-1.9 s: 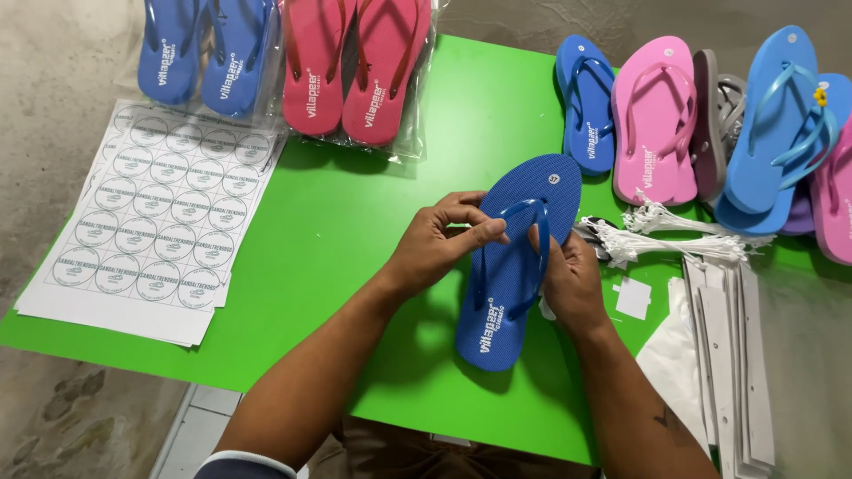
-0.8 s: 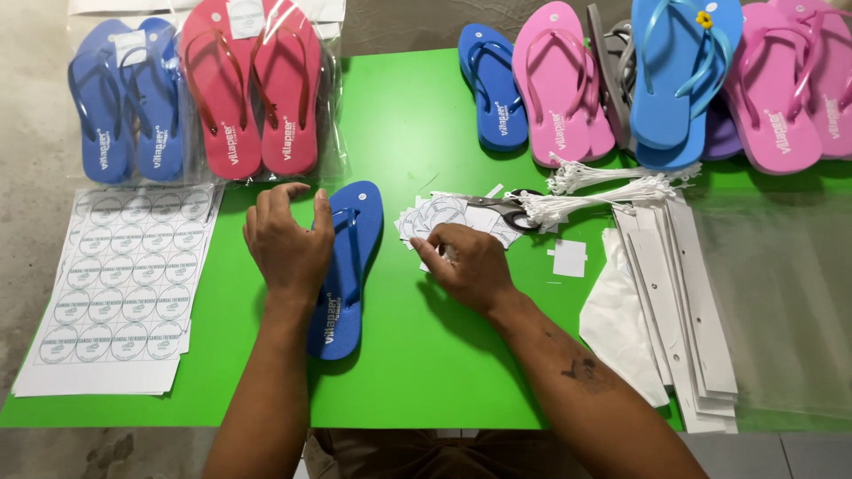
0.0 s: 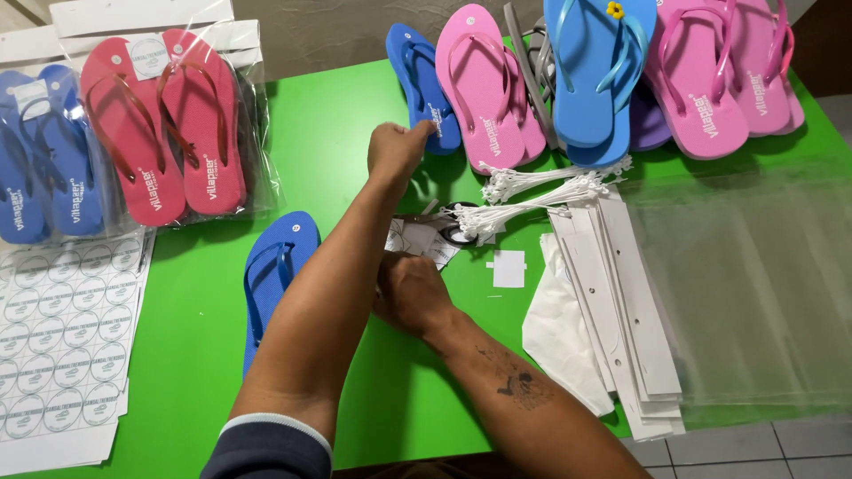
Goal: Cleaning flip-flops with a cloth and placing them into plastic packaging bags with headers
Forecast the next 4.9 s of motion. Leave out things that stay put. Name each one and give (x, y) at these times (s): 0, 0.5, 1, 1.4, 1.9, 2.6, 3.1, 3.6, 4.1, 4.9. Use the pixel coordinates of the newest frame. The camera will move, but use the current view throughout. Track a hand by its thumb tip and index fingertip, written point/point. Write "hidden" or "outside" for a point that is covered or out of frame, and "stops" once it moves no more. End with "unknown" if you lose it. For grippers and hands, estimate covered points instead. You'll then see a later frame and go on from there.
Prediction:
dark blue flip-flop: (423, 88) (362, 85) (347, 185) (333, 247) (384, 284) (351, 267) (366, 276) (367, 264) (373, 284) (393, 298)
crumpled white cloth: hidden hidden (377, 301) (361, 300) (385, 302) (397, 249) (399, 248) (408, 237) (335, 268) (337, 237)
left hand: (429, 128)/(418, 148) (345, 123)/(321, 142) (240, 230)/(278, 215) (260, 228)/(272, 210) (337, 262)/(340, 232) (296, 242)/(301, 228) (306, 245)/(314, 234) (348, 288)/(339, 252) (368, 292)/(354, 252) (378, 316)/(373, 258)
right hand: (372, 284)/(385, 290) (352, 254)/(368, 271) (322, 256)/(335, 277) (317, 314)/(338, 318) (338, 242)/(353, 264) (362, 257)/(376, 207) (360, 244)/(367, 254) (383, 220)/(378, 242) (333, 281)/(331, 253) (331, 241)/(333, 217)

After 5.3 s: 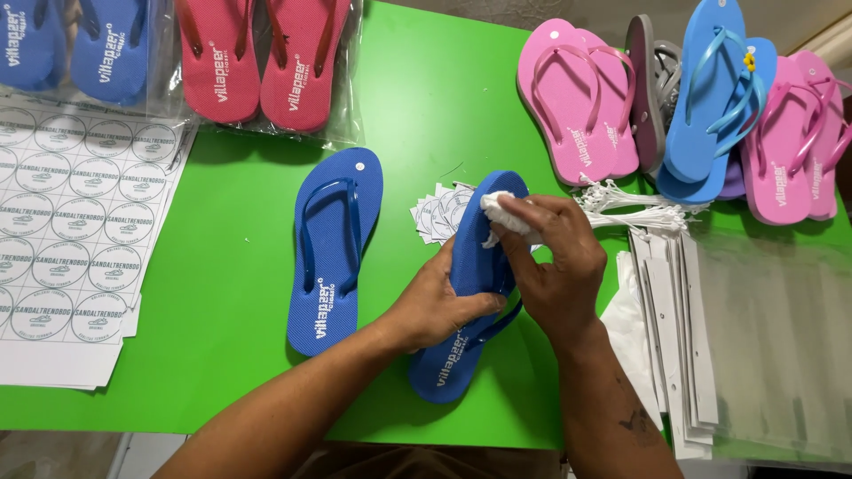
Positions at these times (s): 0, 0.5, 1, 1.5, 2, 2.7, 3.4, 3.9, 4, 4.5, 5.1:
dark blue flip-flop: (475, 282) (480, 288) (476, 291) (483, 290) (460, 245) (460, 246) (459, 252) (468, 257) (471, 259) (475, 261) (456, 255)
crumpled white cloth: (507, 216) (518, 216) (487, 262) (548, 211) (536, 217) (529, 222) (525, 219) (531, 210) (545, 206) (545, 209) (490, 225)
left hand: (503, 300)/(494, 243) (507, 310)/(499, 247) (505, 304)/(499, 253) (510, 312)/(498, 253) (516, 266)/(466, 210) (479, 279)/(459, 199) (462, 283)/(466, 215) (470, 290)/(476, 228) (474, 292)/(480, 230) (479, 294)/(487, 239) (461, 279)/(467, 230)
right hand: (501, 222)/(507, 195) (506, 221)/(520, 195) (472, 264)/(477, 242) (528, 203)/(545, 188) (527, 214)/(538, 198) (527, 226)/(537, 204) (510, 210)/(525, 201) (516, 198)/(534, 196) (529, 195)/(549, 193) (531, 194)/(552, 190) (483, 232)/(485, 199)

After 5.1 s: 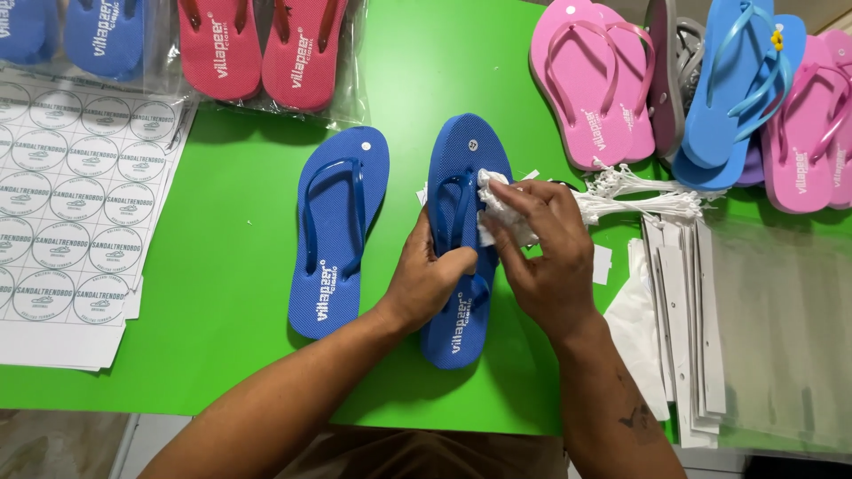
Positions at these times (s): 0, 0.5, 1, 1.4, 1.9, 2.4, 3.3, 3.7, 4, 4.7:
dark blue flip-flop: (463, 239) (457, 224) (466, 233) (460, 227) (447, 217) (452, 220) (421, 200) (391, 180) (376, 179) (347, 172)
crumpled white cloth: (501, 209) (504, 221) (503, 221) (507, 225) (523, 213) (495, 231) (464, 258) (448, 297) (447, 266) (450, 259)
left hand: (469, 265)/(475, 214) (459, 259)/(467, 198) (467, 265)/(475, 202) (461, 263)/(467, 199) (454, 257)/(455, 202) (461, 258)/(458, 189) (457, 199)/(430, 161) (424, 182)/(406, 151) (412, 182)/(392, 156) (377, 181)/(356, 158)
right hand: (493, 216)/(496, 182) (487, 220)/(497, 202) (489, 218)/(494, 201) (496, 222)/(501, 205) (512, 208)/(520, 193) (481, 230)/(488, 211) (469, 254)/(457, 232) (445, 291)/(428, 279) (446, 260)/(441, 246) (438, 258)/(445, 249)

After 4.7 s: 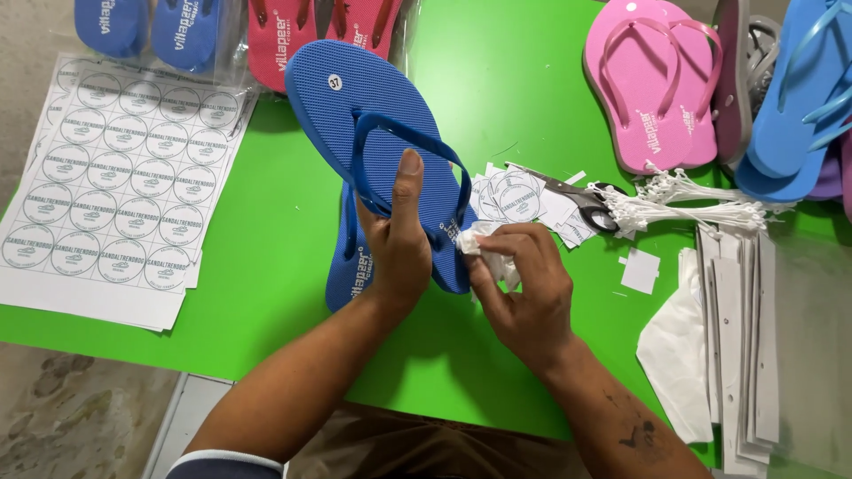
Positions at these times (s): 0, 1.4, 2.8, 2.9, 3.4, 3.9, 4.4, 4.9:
dark blue flip-flop: (393, 162) (436, 173) (502, 228) (503, 232) (483, 209) (485, 205) (452, 181) (431, 162)
crumpled white cloth: (487, 253) (510, 242) (563, 207) (578, 198) (541, 213) (576, 198) (521, 257) (539, 252)
left hand: (420, 172)/(402, 149) (502, 200)/(454, 141) (507, 251)/(513, 235) (511, 254)/(525, 233) (492, 232)/(494, 224) (492, 237)/(495, 230) (498, 189)/(473, 149) (464, 168)/(449, 152)
right hand: (476, 251)/(483, 242) (499, 240)/(501, 215) (549, 205)/(563, 200) (571, 192)/(583, 192) (532, 209)/(544, 205) (583, 197)/(588, 186) (479, 273)/(491, 252) (543, 211)/(531, 263)

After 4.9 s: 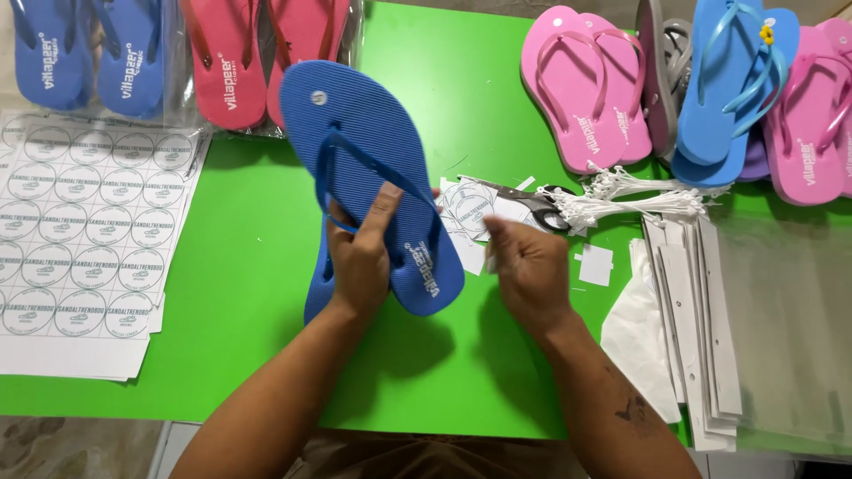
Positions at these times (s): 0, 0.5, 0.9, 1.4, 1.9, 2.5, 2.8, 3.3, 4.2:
dark blue flip-flop: (324, 259) (324, 259) (324, 259) (363, 233) (384, 243) (391, 149) (406, 158) (400, 162) (400, 162)
dark blue flip-flop: (375, 184) (425, 210) (479, 258) (453, 271) (440, 276) (454, 168) stops
crumpled white cloth: (493, 258) (552, 232) stops
clear plastic bag with white header: (788, 317) (788, 317) (788, 317) (788, 317) (788, 317) (788, 317) (806, 334) (824, 337) (388, 333)
left hand: (408, 186)/(393, 173) (447, 223)/(429, 198) (479, 229)/(468, 217) (380, 240)/(358, 249) (413, 256)/(395, 261) (426, 146)/(418, 143) (459, 157)/(424, 115) (635, 365)/(663, 346) (199, 302)/(335, 273)
right hand: (489, 219)/(487, 270) (530, 220)/(495, 181) (521, 182)/(500, 197) (493, 213)/(477, 209) (479, 225)/(474, 220) (722, 338)/(747, 322) (701, 339)/(729, 331) (777, 348)/(771, 341) (517, 337)/(499, 340)

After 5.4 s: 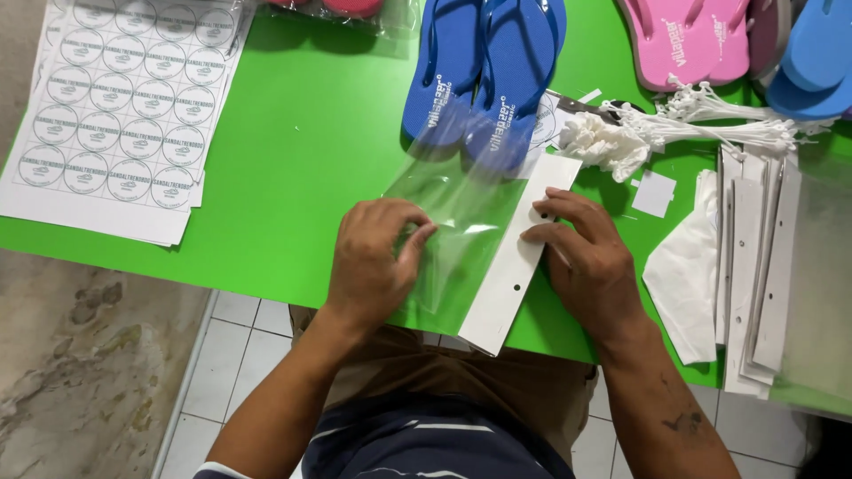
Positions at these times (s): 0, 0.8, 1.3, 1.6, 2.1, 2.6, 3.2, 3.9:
dark blue flip-flop: (446, 60) (446, 60) (446, 60) (446, 60) (446, 60) (446, 60) (455, 36) (566, 18)
dark blue flip-flop: (516, 73) (516, 73) (516, 73) (516, 73) (516, 73) (516, 73) (524, 49) (665, 47)
clear plastic bag with white header: (459, 239) (412, 218) (410, 216) (418, 228) (424, 235) (417, 227) stops
left hand: (436, 231)/(429, 227) (299, 216)/(273, 179) (443, 245)/(440, 176) (359, 197)/(330, 135) (394, 123)/(333, 70) (444, 88)/(394, 71) (452, 66)/(413, 58) (549, 106)/(524, 54)
right hand: (546, 226)/(529, 238) (570, 211)/(548, 232) (443, 282)/(456, 213) (451, 280)/(470, 205) (475, 259)/(532, 198) (516, 169)/(540, 150) (513, 69)/(549, 49) (629, 57)/(671, 55)

